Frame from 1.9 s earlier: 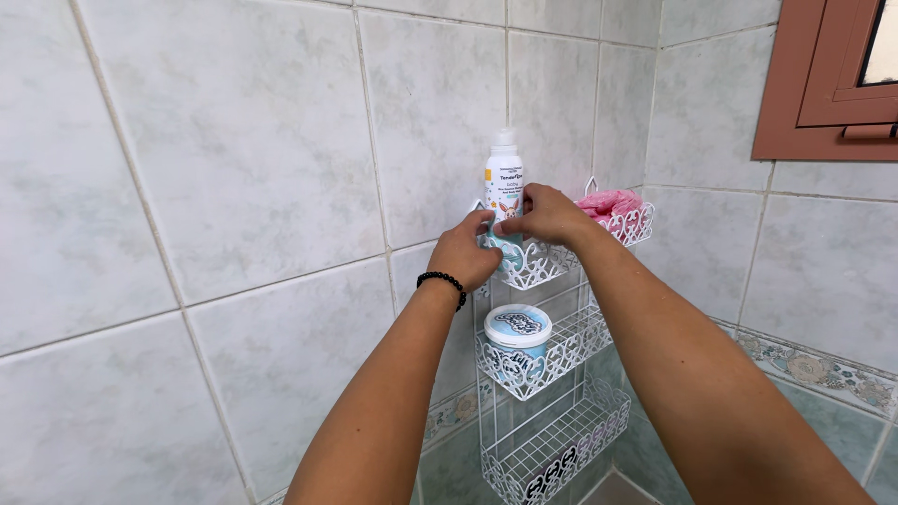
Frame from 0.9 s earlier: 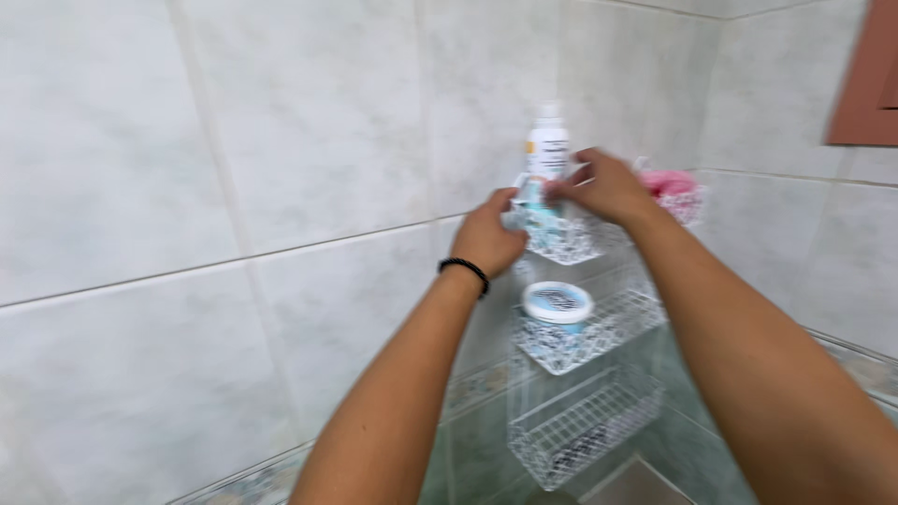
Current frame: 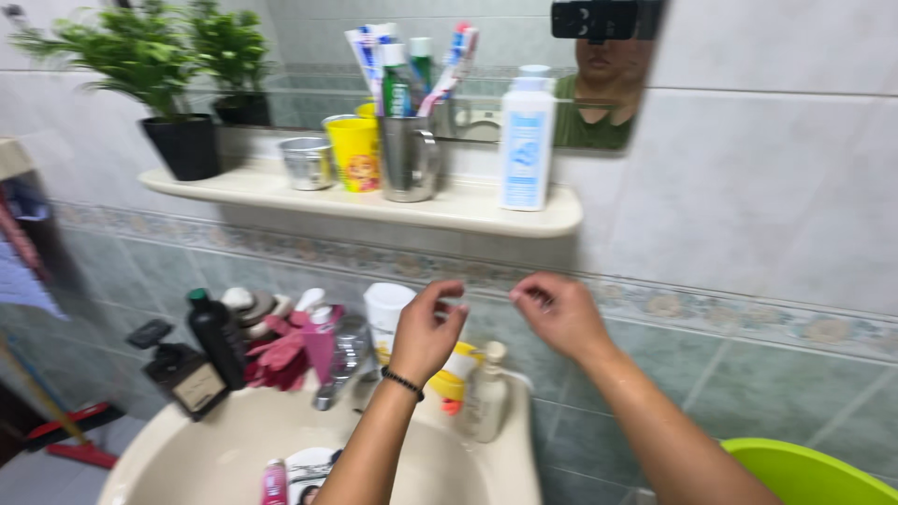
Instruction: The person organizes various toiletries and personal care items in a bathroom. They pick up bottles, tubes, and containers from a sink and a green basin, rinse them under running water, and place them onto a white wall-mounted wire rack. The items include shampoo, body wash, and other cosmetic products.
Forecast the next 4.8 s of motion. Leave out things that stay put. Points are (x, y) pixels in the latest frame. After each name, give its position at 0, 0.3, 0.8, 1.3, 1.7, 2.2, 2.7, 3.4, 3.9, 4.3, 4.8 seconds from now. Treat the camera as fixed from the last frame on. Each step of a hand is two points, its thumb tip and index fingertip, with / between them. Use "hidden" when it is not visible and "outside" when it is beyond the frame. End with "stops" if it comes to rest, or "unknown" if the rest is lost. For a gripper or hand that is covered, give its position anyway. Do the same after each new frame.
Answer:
white Pantene bottle: (389, 320) (394, 336) (388, 358) (419, 353) (443, 326) (592, 276) outside outside outside outside outside
left hand: (465, 308)/(460, 286) (378, 342)/(373, 323) (375, 309)/(382, 288) (425, 393)/(367, 333) (465, 411)/(443, 353) (602, 389)/(566, 326) outside outside outside outside outside
right hand: (516, 296)/(518, 291) (405, 320)/(423, 281) (395, 339)/(424, 301) (414, 313)/(458, 280) (441, 290)/(488, 258) (575, 272)/(607, 240) outside outside outside outside outside

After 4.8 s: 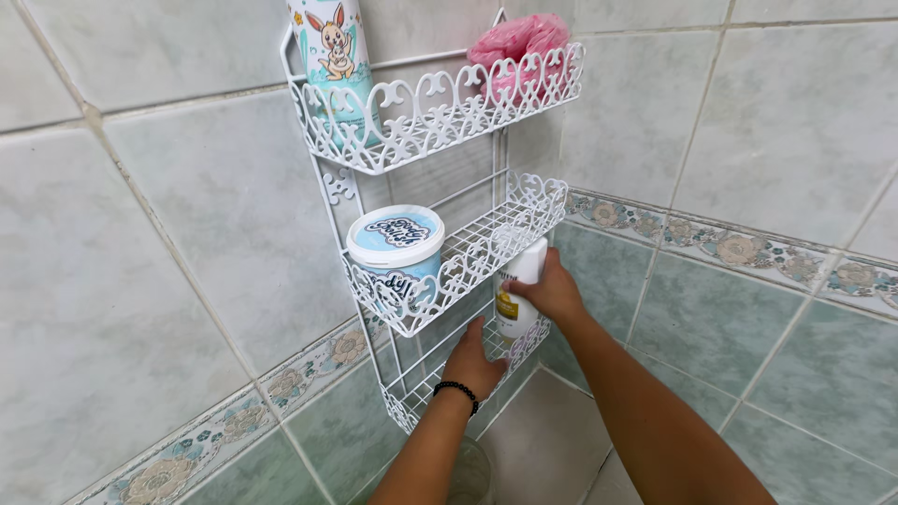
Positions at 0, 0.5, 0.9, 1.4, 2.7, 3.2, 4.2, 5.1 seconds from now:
cream pump bottle: hidden hidden hidden hidden outside hidden outside (403, 375)
left hand: (507, 364)/(479, 315) (504, 365)/(472, 318) (499, 366)/(465, 319) (469, 370)/(436, 325) unknown
right hand: (505, 286)/(540, 255) (502, 280)/(553, 238) (516, 277)/(546, 234) (507, 317)/(538, 278) outside unknown

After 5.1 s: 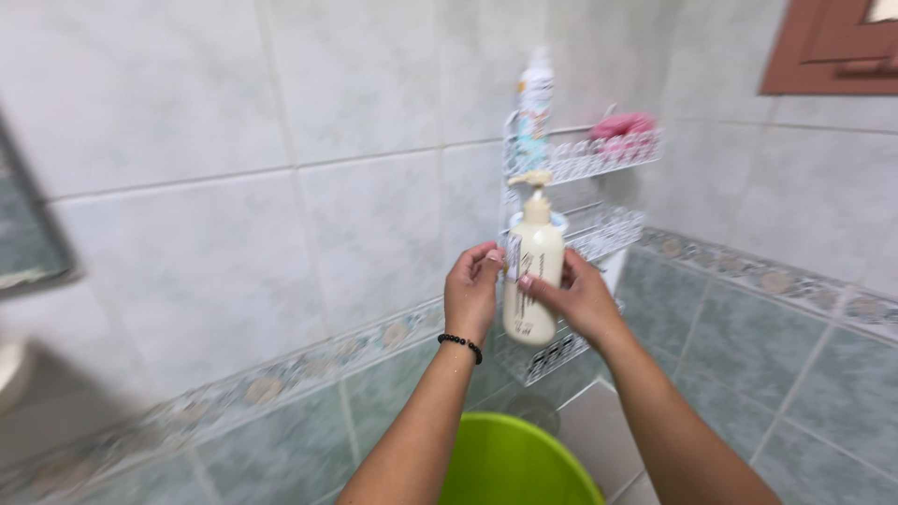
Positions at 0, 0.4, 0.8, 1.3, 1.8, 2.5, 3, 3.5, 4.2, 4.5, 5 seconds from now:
cream pump bottle: (533, 269) (638, 75) (582, 75) (579, 113) stops
left hand: (494, 256)/(494, 249) (557, 185)/(554, 181) (534, 173)/(530, 170) (504, 197)/(499, 191) (494, 206)/(490, 198) (187, 339)/(166, 308) outside unknown
right hand: (525, 284)/(534, 257) (621, 100)/(634, 85) (572, 92)/(596, 76) (574, 123)/(597, 112) (593, 105)/(618, 87) (312, 264)/(321, 233) outside outside outside unknown

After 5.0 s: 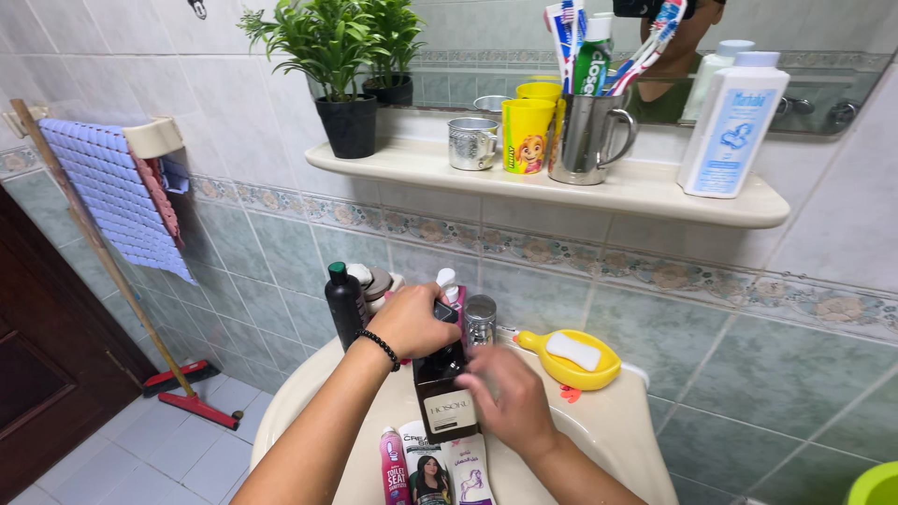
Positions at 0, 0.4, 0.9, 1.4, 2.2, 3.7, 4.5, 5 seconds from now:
dark square pump bottle: (445, 386) (498, 378) (523, 401) (611, 366) outside outside outside outside
left hand: (454, 333)/(440, 307) (479, 326)/(459, 279) (524, 364)/(516, 345) (629, 368)/(623, 322) outside outside outside outside
right hand: (457, 390)/(477, 347) (480, 382)/(500, 325) (528, 395)/(508, 336) (589, 393)/(625, 324) outside outside outside outside

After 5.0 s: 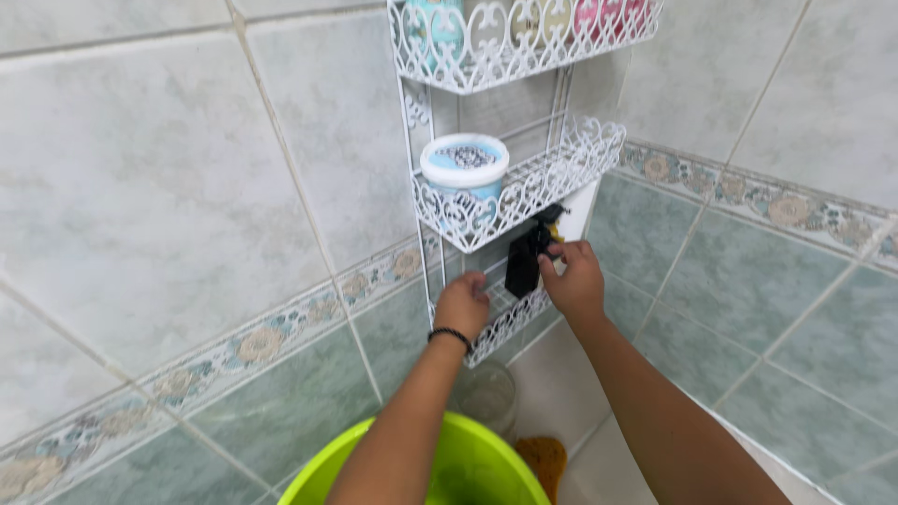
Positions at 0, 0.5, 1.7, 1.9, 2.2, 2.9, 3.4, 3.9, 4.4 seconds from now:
dark square pump bottle: (530, 255) (552, 230) stops
left hand: (483, 296)/(481, 278) (356, 328)/(352, 307) outside outside outside unknown
right hand: (541, 259)/(552, 251) (404, 310)/(406, 300) unknown

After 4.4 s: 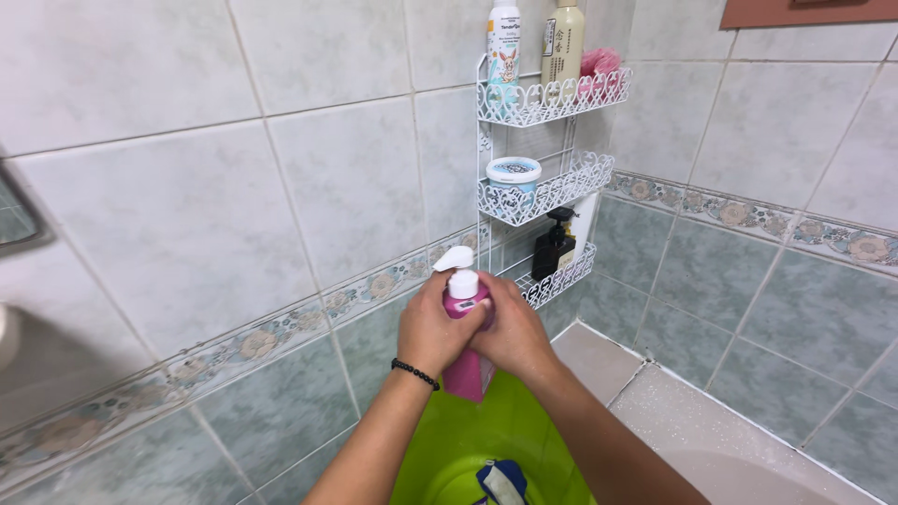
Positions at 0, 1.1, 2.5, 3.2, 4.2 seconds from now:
pink pump bottle: (467, 337) (531, 238) (534, 246) (529, 242) hidden
left hand: (485, 304)/(457, 269) (519, 277)/(508, 246) (519, 278)/(492, 249) (325, 345)/(293, 318) outside
right hand: (462, 331)/(482, 268) (533, 266)/(531, 226) (549, 253)/(551, 244) (363, 315)/(364, 302) outside

